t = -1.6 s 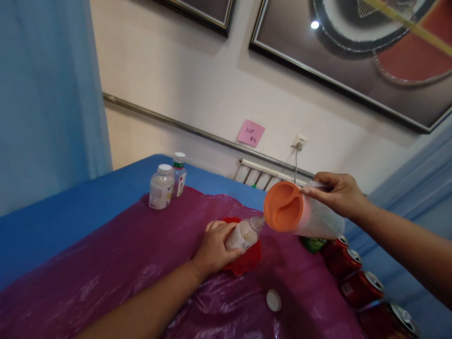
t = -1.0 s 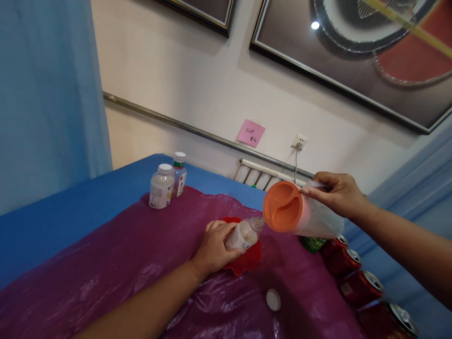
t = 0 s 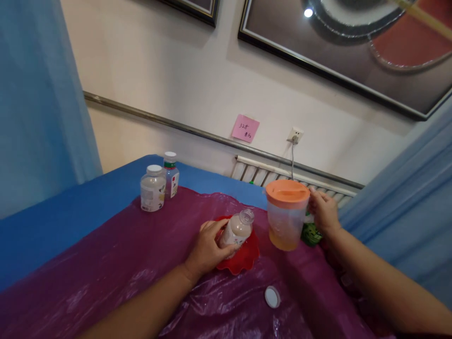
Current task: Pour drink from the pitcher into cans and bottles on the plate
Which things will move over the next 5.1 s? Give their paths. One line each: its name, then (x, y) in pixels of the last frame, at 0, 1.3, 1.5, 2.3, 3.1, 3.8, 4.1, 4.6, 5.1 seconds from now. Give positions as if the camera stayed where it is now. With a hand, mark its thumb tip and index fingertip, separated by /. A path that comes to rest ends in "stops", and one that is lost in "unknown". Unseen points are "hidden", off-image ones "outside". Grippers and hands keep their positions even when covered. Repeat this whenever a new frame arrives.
clear bottle with pink fruit label: (237, 232) (239, 225) (239, 225) (249, 232) (253, 239) (252, 238) (252, 237) (251, 239) (251, 241)
white cap of pink-label bottle: (272, 297) (272, 297) (272, 295) (279, 235) (266, 233) (267, 233) (273, 229) (269, 232) (269, 235)
left hand: (235, 246)/(232, 222) (235, 234)/(225, 214) (234, 234)/(224, 214) (240, 246)/(238, 221) (241, 260)/(244, 230) stops
right hand: (311, 189)/(316, 203) (298, 264)/(297, 257) (271, 312)/(268, 285) (275, 239)/(284, 233) (264, 243)/(262, 223) (262, 243)/(262, 226) (272, 240)/(269, 222) (266, 243)/(262, 223) (260, 246)/(264, 230)

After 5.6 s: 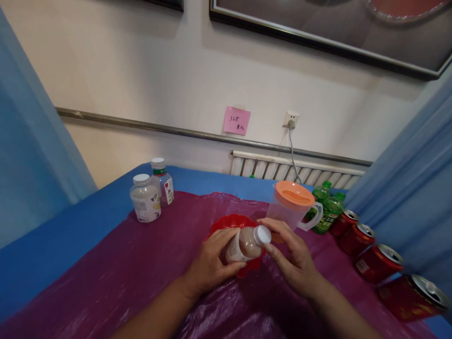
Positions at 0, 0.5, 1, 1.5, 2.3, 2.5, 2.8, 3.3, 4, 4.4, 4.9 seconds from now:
clear bottle with pink fruit label: (245, 245) (244, 244) (243, 242) (243, 243) (323, 231) (339, 227) (337, 231) stops
white cap of pink-label bottle: (263, 235) (260, 232) (260, 232) (259, 234) (360, 227) (359, 214) (350, 213) (349, 217) stops
left hand: (241, 264)/(241, 232) (240, 261)/(240, 231) (240, 259)/(239, 230) (239, 259)/(239, 230) (232, 240)/(228, 216) (229, 234)/(227, 215) (223, 228)/(220, 212) (199, 221)/(195, 209) (179, 207)/(173, 201) (155, 203)/(150, 203) (158, 207)/(133, 202)
right hand: (266, 246)/(261, 224) (265, 245)/(261, 220) (263, 243)/(262, 225) (262, 245)/(259, 226) (313, 240)/(331, 224) (334, 227)/(350, 225) (333, 225)/(345, 228) unknown

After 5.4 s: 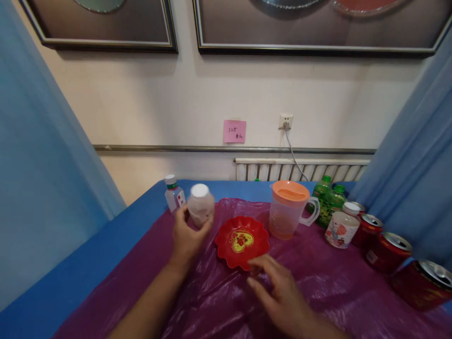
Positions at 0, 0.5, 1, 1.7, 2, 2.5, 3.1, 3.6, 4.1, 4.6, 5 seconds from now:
clear pitcher with orange lid: (287, 210) (287, 210) (287, 210) (287, 210) (287, 210) (284, 208) (287, 198) (276, 193) stops
clear bottle with yellow fruit label: (201, 208) (249, 230) (248, 231) (245, 226) (233, 221) (237, 224) (238, 226) (239, 227) stops
white cap of yellow-label bottle: (200, 191) (271, 231) (269, 233) (291, 247) (288, 280) stops
left hand: (208, 218)/(191, 206) (238, 239)/(239, 224) (236, 240)/(239, 223) (239, 237)/(233, 217) (238, 230)/(228, 217) (238, 235)/(228, 219) (238, 238)/(230, 221) (240, 242)/(233, 223) stops
right hand: (252, 283)/(246, 268) (270, 232)/(268, 226) (270, 245)/(264, 222) (291, 255)/(288, 243) (292, 289)/(289, 280) (309, 196)/(309, 204) (296, 167)/(309, 178) (273, 168)/(291, 172) (268, 171)/(288, 172) (263, 174)/(286, 173) (263, 173)/(286, 173)

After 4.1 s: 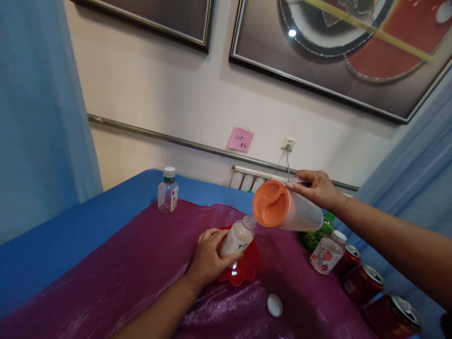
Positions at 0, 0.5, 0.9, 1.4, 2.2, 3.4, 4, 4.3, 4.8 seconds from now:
clear pitcher with orange lid: (289, 209) (287, 209) (288, 208) (291, 208) (290, 208) (290, 209) (289, 211) (286, 217) (284, 226)
right hand: (286, 186)/(301, 191) (282, 187)/(300, 191) (283, 187)/(300, 191) (285, 186)/(304, 190) (283, 188)/(302, 191) (282, 188)/(302, 191) (286, 191)/(302, 196) (300, 190)/(309, 202) (309, 215)/(308, 228)

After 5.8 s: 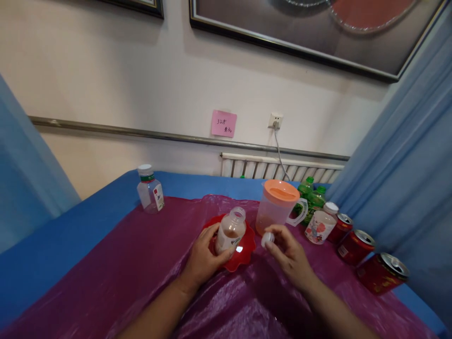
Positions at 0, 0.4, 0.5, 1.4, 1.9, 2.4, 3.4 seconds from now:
clear bottle with yellow fruit label: (230, 234) (233, 238) (233, 239) (234, 241) (235, 241) (234, 241) (231, 237)
white cap of yellow-label bottle: (268, 240) (246, 220) (247, 222) (250, 228) (251, 228) (248, 225) (243, 220)
left hand: (230, 248)/(224, 225) (230, 255)/(229, 231) (230, 257)/(229, 231) (231, 261)/(230, 233) (232, 261)/(230, 234) (230, 259)/(229, 233) (229, 254)/(226, 230)
right hand: (265, 242)/(265, 233) (243, 227)/(251, 220) (244, 230)/(247, 217) (247, 236)/(242, 221) (238, 241)/(250, 222) (249, 232)/(251, 212) (237, 241)/(244, 209)

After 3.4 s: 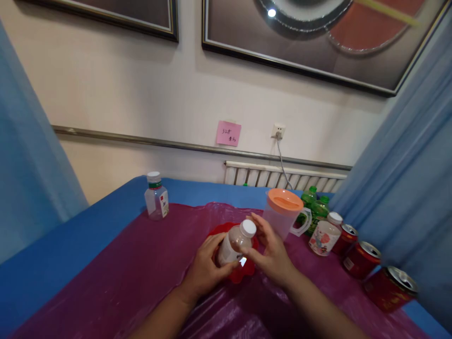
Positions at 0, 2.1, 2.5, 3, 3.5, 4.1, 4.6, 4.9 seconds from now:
clear bottle with yellow fruit label: (235, 245) (339, 257) stops
white cap of yellow-label bottle: (248, 228) hidden (353, 238) stops
square clear bottle with green neck band: (157, 200) (146, 206) (146, 200) (231, 233) (236, 245) (237, 249) (241, 247) (239, 242)
white cap of green-banded bottle: (153, 176) (146, 181) (155, 186) (262, 232) (266, 253) (266, 256) (270, 254) (279, 263)
right hand: (242, 249)/(249, 217) (141, 194)/(145, 177) (152, 194)/(152, 180) (251, 236)/(258, 222) (267, 256)/(262, 239) (272, 267)/(266, 249) (274, 264)/(268, 248) (284, 268)/(279, 255)

